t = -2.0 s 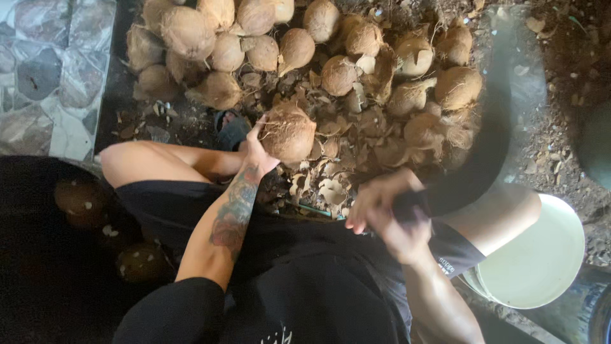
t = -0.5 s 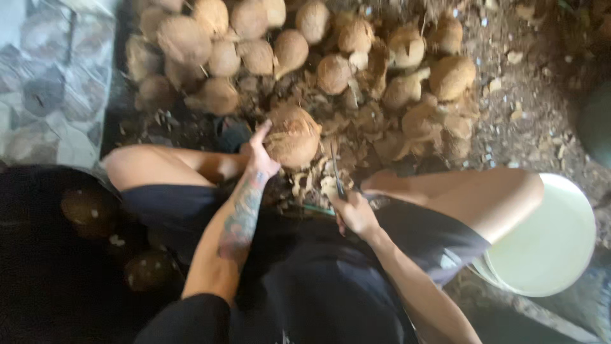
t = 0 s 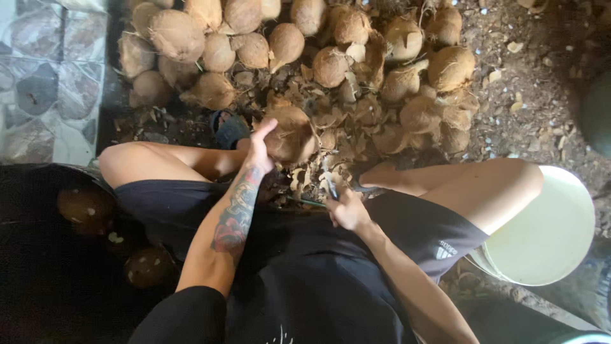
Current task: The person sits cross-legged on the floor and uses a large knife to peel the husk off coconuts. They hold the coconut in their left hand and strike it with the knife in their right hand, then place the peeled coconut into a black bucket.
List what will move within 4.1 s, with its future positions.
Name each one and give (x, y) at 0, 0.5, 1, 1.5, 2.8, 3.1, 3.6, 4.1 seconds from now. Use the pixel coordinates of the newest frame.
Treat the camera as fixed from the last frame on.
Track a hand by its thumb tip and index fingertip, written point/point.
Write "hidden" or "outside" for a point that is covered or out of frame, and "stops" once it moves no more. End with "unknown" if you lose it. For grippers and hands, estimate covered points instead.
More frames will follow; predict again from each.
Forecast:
brown coconut: (288, 135) (287, 129) (284, 120) (285, 131) (292, 138) (290, 134) (284, 135) (280, 130)
large curved knife: (327, 174) (327, 174) (344, 159) (347, 146) (342, 150) (336, 164) (402, 209) (448, 178)
left hand: (273, 117)/(279, 118) (275, 115)/(279, 115) (263, 105)/(274, 105) (264, 111)/(274, 112) (285, 120)/(290, 124) (275, 115)/(280, 117) (259, 115)/(278, 114) (250, 114)/(272, 109)
right hand: (321, 202)/(329, 214) (325, 205)/(332, 208) (324, 226)/(326, 236) (339, 196)/(340, 204) (328, 207)/(329, 210) (327, 193)/(332, 200) (327, 203)/(330, 209) (342, 197)/(345, 200)

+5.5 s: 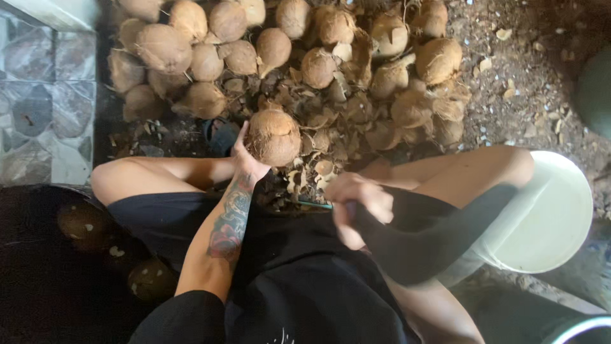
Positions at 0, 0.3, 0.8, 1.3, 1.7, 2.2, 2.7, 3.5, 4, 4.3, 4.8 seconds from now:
large curved knife: (439, 244) (314, 160) (440, 268) (357, 143) (327, 169) (311, 164) (419, 238) (329, 193) (327, 180) (314, 166) (327, 178)
left hand: (257, 117)/(267, 119) (256, 113)/(266, 121) (255, 119)/(268, 116) (257, 115)/(264, 118) (250, 123)/(263, 121) (242, 126)/(257, 121) (258, 127)/(271, 125) (245, 127)/(264, 119) (258, 125)/(272, 125) (257, 118)/(276, 120) (248, 122)/(269, 118)
right hand: (324, 205)/(327, 202) (318, 209)/(325, 221) (330, 222)/(329, 227) (332, 205)/(335, 207) (326, 196)/(332, 217) (322, 198)/(329, 210) (330, 206)/(332, 207) (316, 205)/(319, 213) (330, 206)/(333, 211) (327, 219)/(338, 232) (331, 199)/(335, 208)

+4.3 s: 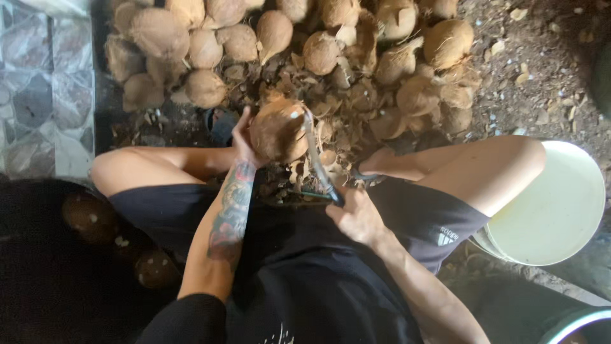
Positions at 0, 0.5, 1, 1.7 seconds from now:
large curved knife: (316, 158) (330, 170) (434, 266) (330, 178)
left hand: (258, 107)/(278, 109) (248, 111)/(270, 107) (234, 110)/(269, 109) (243, 116)/(263, 112)
right hand: (330, 212)/(341, 226) (333, 192)/(337, 202) (347, 203)/(343, 202) (334, 197)/(336, 199)

